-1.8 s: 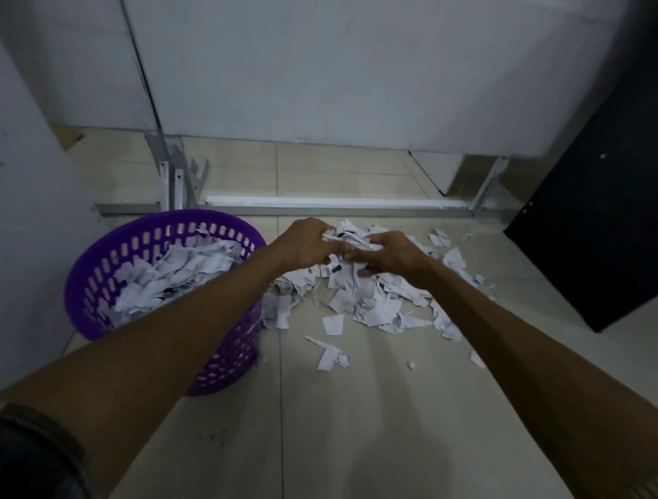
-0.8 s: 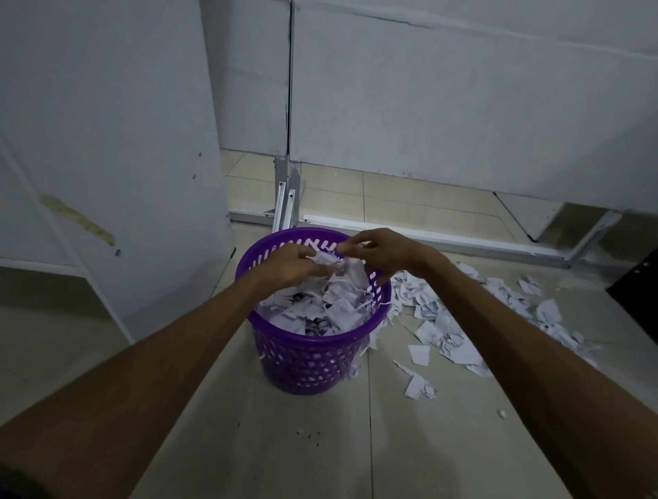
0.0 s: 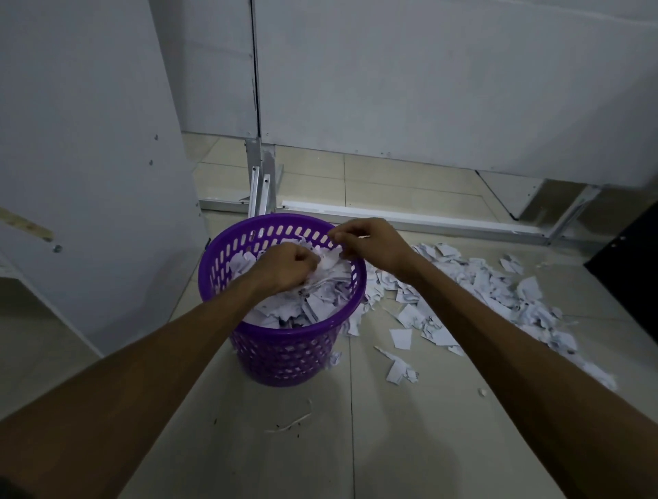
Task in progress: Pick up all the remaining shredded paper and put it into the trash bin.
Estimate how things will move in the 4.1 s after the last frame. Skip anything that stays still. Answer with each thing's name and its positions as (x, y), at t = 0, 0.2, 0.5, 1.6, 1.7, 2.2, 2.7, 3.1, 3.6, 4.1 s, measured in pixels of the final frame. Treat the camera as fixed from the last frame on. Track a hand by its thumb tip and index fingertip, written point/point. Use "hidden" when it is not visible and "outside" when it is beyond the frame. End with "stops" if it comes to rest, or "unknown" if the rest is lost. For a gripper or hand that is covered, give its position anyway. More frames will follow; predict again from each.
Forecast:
handful of torn white paper: hidden hidden hidden (540, 349) (528, 347) (468, 329) (450, 333) (450, 335) (478, 324) (477, 262)
left hand: (316, 255)/(322, 261) (325, 221)/(326, 228) (408, 219)/(408, 218) (454, 320)/(445, 313) (451, 322)/(444, 315) (446, 315)/(443, 316) (433, 318)/(442, 324) (437, 330)/(445, 321) (461, 321)/(451, 310) (458, 256)/(448, 243)
right hand: (339, 235)/(333, 236) (378, 224)/(370, 223) (438, 261)/(431, 262) (519, 359)/(553, 342) (499, 356)/(528, 335) (453, 347)/(482, 322) (420, 352)/(445, 315) (434, 342)/(441, 319) (455, 328)/(455, 319) (445, 261)/(447, 271)

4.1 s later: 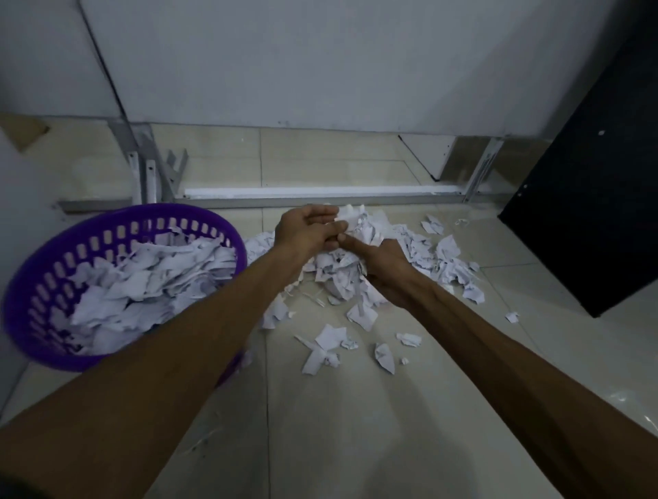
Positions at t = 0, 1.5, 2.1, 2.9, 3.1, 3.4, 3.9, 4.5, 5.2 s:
handful of torn white paper: (357, 231) (62, 276) (62, 276) hidden hidden hidden hidden hidden hidden
left hand: (347, 226)/(338, 213) (92, 233)/(89, 220) (105, 237)/(109, 224) (263, 204)/(262, 187) (333, 239)/(332, 223) (344, 312)/(328, 276) (325, 349)/(293, 284) (329, 351)/(327, 290) (307, 324)/(303, 299)
right hand: (332, 235)/(347, 244) (134, 214)/(151, 181) (132, 289)/(137, 265) (285, 224)/(284, 216) (347, 272)/(351, 264) (400, 327)/(436, 309) (340, 339)/(360, 304) (352, 301)/(356, 288) (318, 352)/(345, 298)

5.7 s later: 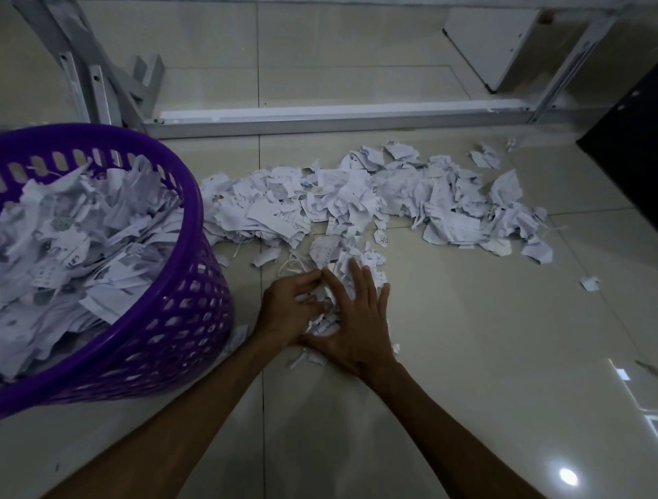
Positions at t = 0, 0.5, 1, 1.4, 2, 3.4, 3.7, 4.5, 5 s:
handful of torn white paper: (329, 300) (323, 293) (344, 277) (368, 244) (157, 79) outside (15, 248) hidden hidden
handful of torn white paper: hidden hidden hidden (338, 342) (338, 342) (338, 342) (338, 342) (338, 342) (325, 335)
left hand: (330, 307)/(320, 269) (311, 291)/(311, 266) (325, 287)/(319, 259) (354, 228)/(346, 225) (116, 64)/(131, 67) outside outside (329, 276)/(327, 243) (286, 336)/(250, 302)
right hand: (296, 332)/(328, 267) (305, 308)/(324, 285) (340, 285)/(347, 281) (361, 241)/(369, 223) (110, 60)/(149, 71) outside (9, 92)/(8, 114) (343, 307)/(349, 289) (317, 338)/(349, 288)

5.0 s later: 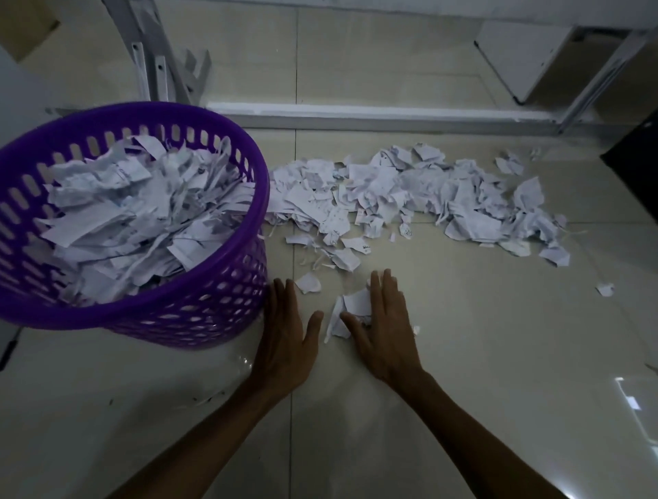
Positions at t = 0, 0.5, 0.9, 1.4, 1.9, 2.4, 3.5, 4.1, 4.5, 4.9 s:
handful of torn white paper: (352, 311) (341, 298) (356, 303) (344, 291) (334, 287) (335, 279) (358, 146) (109, 142) (100, 195) hidden
left hand: (317, 307)/(285, 276) (322, 271)/(310, 242) (329, 292)/(336, 271) (315, 281)/(322, 259) (321, 279)/(321, 259) (314, 274)/(320, 260) (342, 113)/(367, 123) (57, 145)/(48, 90) (11, 149)/(12, 115) (2, 155)/outside
right hand: (345, 312)/(376, 272) (331, 271)/(333, 243) (363, 317)/(370, 284) (321, 341)/(361, 264) (311, 315)/(334, 258) (329, 284)/(329, 274) (344, 114)/(343, 121) (81, 127)/(105, 125) (32, 66)/(113, 57) (58, 190)/(61, 145)

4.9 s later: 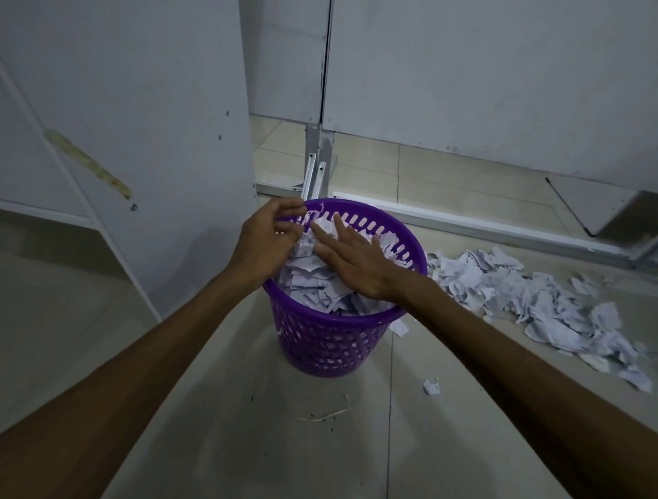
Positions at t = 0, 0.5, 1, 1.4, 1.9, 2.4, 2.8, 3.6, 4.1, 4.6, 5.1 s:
small crumpled paper scrap: (432, 387) (432, 387) (432, 387) (432, 387) (432, 387) (432, 387) (434, 368) (406, 392) (420, 376) hidden hidden
thin paper strip: (324, 416) (324, 416) (324, 416) (324, 416) (324, 416) (324, 416) hidden hidden (367, 394) hidden hidden
left hand: (299, 223)/(299, 199) (289, 221)/(290, 205) (292, 226)/(292, 213) (289, 225)/(292, 214) (306, 217)/(311, 198) (471, 234)/(478, 211) (447, 374)/(454, 361) (337, 408)/(333, 403) (388, 388)/(385, 389) (507, 264)/(496, 256) (383, 207)/(365, 205)
right hand: (319, 246)/(314, 221) (300, 286)/(301, 248) (305, 311)/(304, 270) (296, 288)/(302, 271) (346, 207)/(330, 224) (478, 263)/(461, 254) (435, 370)/(427, 358) (412, 394)/(409, 383) (420, 376)/(420, 382) (491, 279)/(482, 279) (413, 215)/(410, 218)

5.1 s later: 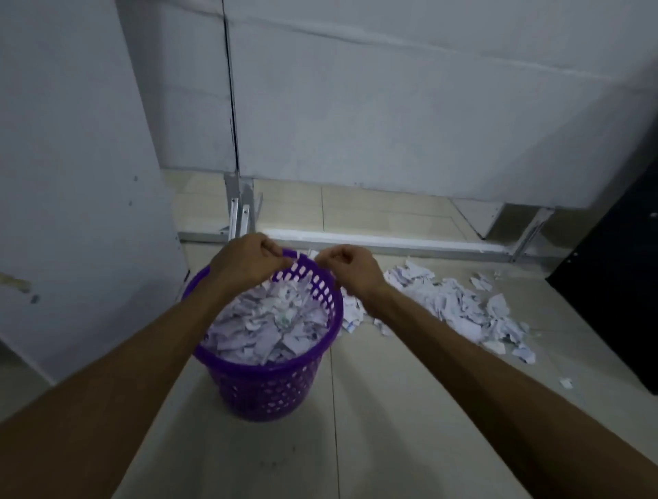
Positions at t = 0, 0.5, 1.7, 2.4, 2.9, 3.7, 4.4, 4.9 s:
handful of torn white paper: hidden hidden (470, 321) (452, 332) (447, 332) (442, 306) (353, 244) (272, 285)
left hand: (296, 257)/(281, 256) (327, 219)/(320, 213) (431, 311)/(415, 290) (443, 334)/(441, 309) (443, 333)/(439, 312) (442, 305)/(432, 285) (350, 244)/(344, 220) (266, 284)/(262, 261)
right hand: (322, 261)/(321, 263) (362, 236)/(355, 238) (502, 319)/(522, 315) (454, 348)/(467, 311) (439, 340)/(444, 315) (437, 312)/(441, 292) (346, 259)/(348, 230) (264, 294)/(265, 262)

